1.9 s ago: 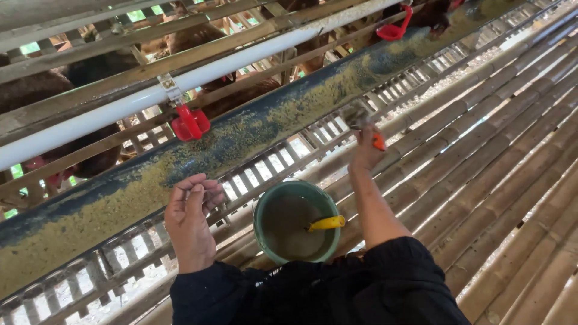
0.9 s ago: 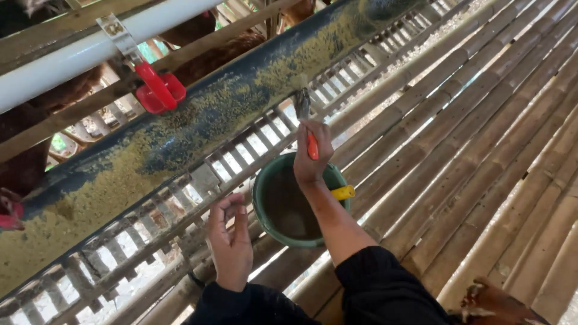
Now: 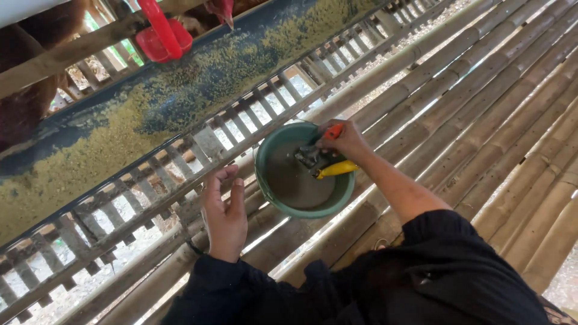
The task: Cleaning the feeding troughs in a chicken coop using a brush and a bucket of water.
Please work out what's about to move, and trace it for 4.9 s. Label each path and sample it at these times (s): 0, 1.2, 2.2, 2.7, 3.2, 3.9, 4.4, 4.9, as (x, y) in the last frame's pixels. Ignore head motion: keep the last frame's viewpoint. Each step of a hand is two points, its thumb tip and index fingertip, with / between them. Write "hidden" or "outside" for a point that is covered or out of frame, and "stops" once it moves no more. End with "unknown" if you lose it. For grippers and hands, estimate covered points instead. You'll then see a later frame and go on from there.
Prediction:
orange-handled brush: (320, 146) (296, 148) stops
yellow-handled metal hook tool: (332, 170) (348, 139) (255, 149) (251, 162) (245, 169) (259, 146) (238, 163) (238, 157)
left hand: (237, 181)/(235, 168) (237, 178)/(241, 169) (199, 176)/(203, 166) (203, 175)/(207, 166) (201, 178)/(206, 168) (201, 178)/(204, 167) (196, 180)/(200, 170) (195, 181)/(200, 173)
right hand: (322, 142)/(326, 131) (360, 154)/(359, 140) (258, 160)/(262, 139) (256, 164)/(258, 137) (250, 179)/(252, 153) (259, 148)/(273, 125) (240, 160)/(250, 136) (239, 162)/(250, 138)

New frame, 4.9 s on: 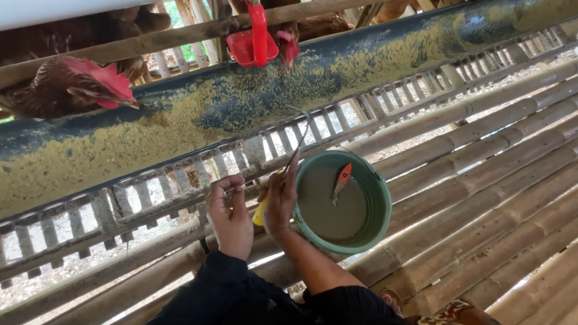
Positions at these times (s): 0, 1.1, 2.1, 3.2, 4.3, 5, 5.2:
yellow-handled metal hook tool: (284, 173) (362, 132) (306, 164) (298, 172) (305, 168) (296, 169) (287, 174)
right hand: (278, 177)/(295, 156) (358, 135)/(344, 125) (315, 170)/(299, 156) (297, 179)/(283, 162) (308, 173)/(295, 156) (297, 184)/(281, 155) (288, 184)/(273, 160)

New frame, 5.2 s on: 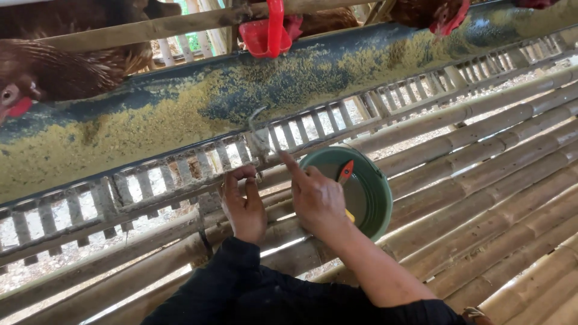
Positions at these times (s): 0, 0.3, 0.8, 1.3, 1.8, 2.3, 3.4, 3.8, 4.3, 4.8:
yellow-handled metal hook tool: (294, 169) (299, 166) (334, 160) (312, 161) (315, 162) (407, 171) (416, 143) (384, 148) (379, 157) (375, 155)
left hand: (248, 182)/(254, 175) (248, 180)/(255, 173) (251, 179)/(259, 173) (254, 182)/(262, 173) (255, 182)/(263, 175) (269, 195)/(278, 187) (307, 182)/(312, 175) (304, 186)/(309, 178) (307, 182)/(310, 177) (307, 181)/(308, 174)
right hand: (295, 179)/(281, 155) (303, 178)/(291, 156) (329, 165)/(321, 147) (310, 177)/(302, 158) (324, 173)/(314, 157) (393, 171)/(382, 159) (422, 128)/(409, 137) (388, 131)/(380, 143) (384, 134)/(377, 146) (382, 136)/(375, 146)

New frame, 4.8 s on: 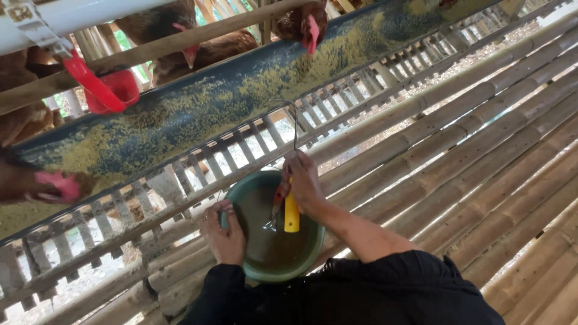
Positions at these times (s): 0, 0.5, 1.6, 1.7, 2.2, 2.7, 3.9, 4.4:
yellow-handled metal hook tool: (293, 173) (292, 184) (329, 139) (343, 131) (359, 135) (348, 133) (333, 165) (309, 224)
left hand: (230, 211)/(229, 204) (229, 209)/(228, 203) (225, 207)/(224, 200) (225, 207)/(224, 200) (226, 207)/(224, 200) (225, 206)/(226, 200) (272, 201)/(275, 192) (227, 196)/(227, 190)
right hand: (297, 153)/(289, 165) (294, 160)/(284, 170) (327, 137)/(311, 121) (334, 133)/(322, 118) (361, 124)/(353, 114) (345, 114)/(334, 113) (316, 136)/(307, 146) (280, 218)/(291, 223)

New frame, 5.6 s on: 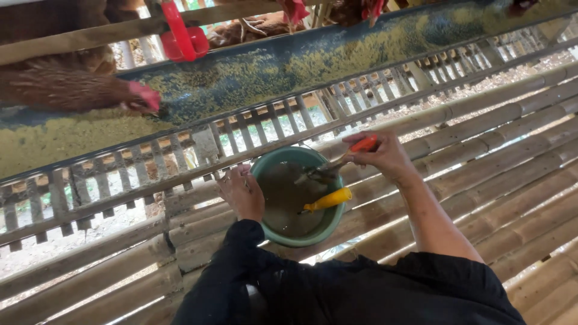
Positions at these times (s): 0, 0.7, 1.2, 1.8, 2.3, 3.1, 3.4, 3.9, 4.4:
orange-handled brush: (343, 158) (334, 160) (328, 158) (173, 198) (197, 166) (308, 139) (363, 114) (381, 104) (382, 101)
left hand: (248, 175)/(248, 170) (252, 175)/(250, 171) (249, 174)/(250, 169) (223, 189)/(220, 184) (212, 181)/(218, 177) (235, 174)/(242, 176) (263, 168)/(277, 164) (293, 162)/(305, 161) (306, 164)/(316, 164)
right hand: (349, 163)/(350, 150) (336, 167)/(331, 163) (324, 160)/(323, 159) (193, 221)/(189, 216) (263, 176)/(256, 168) (313, 149)/(310, 145) (359, 122)/(358, 116) (371, 123)/(371, 117) (375, 112)/(372, 113)

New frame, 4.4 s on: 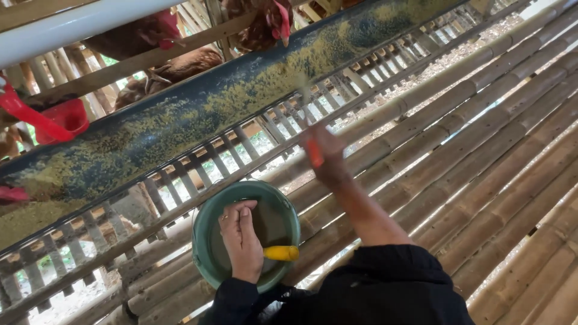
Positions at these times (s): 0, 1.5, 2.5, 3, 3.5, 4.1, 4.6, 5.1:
orange-handled brush: (307, 126) (270, 164) (167, 224) (154, 242) (192, 213) (112, 286) (157, 242) (154, 250)
left hand: (243, 209)/(256, 204) (224, 222)/(238, 215) (102, 280)/(129, 266) (33, 298)/(49, 279) (68, 292)/(97, 275) (7, 321)/(45, 298) (14, 319)/(60, 287) (42, 299)/(84, 272)
right hand: (305, 138)/(303, 139) (269, 170)/(269, 175) (183, 245)/(178, 240) (169, 272)/(168, 266) (200, 234)/(195, 240) (129, 297)/(133, 288) (164, 261)/(164, 264) (182, 258)/(194, 266)

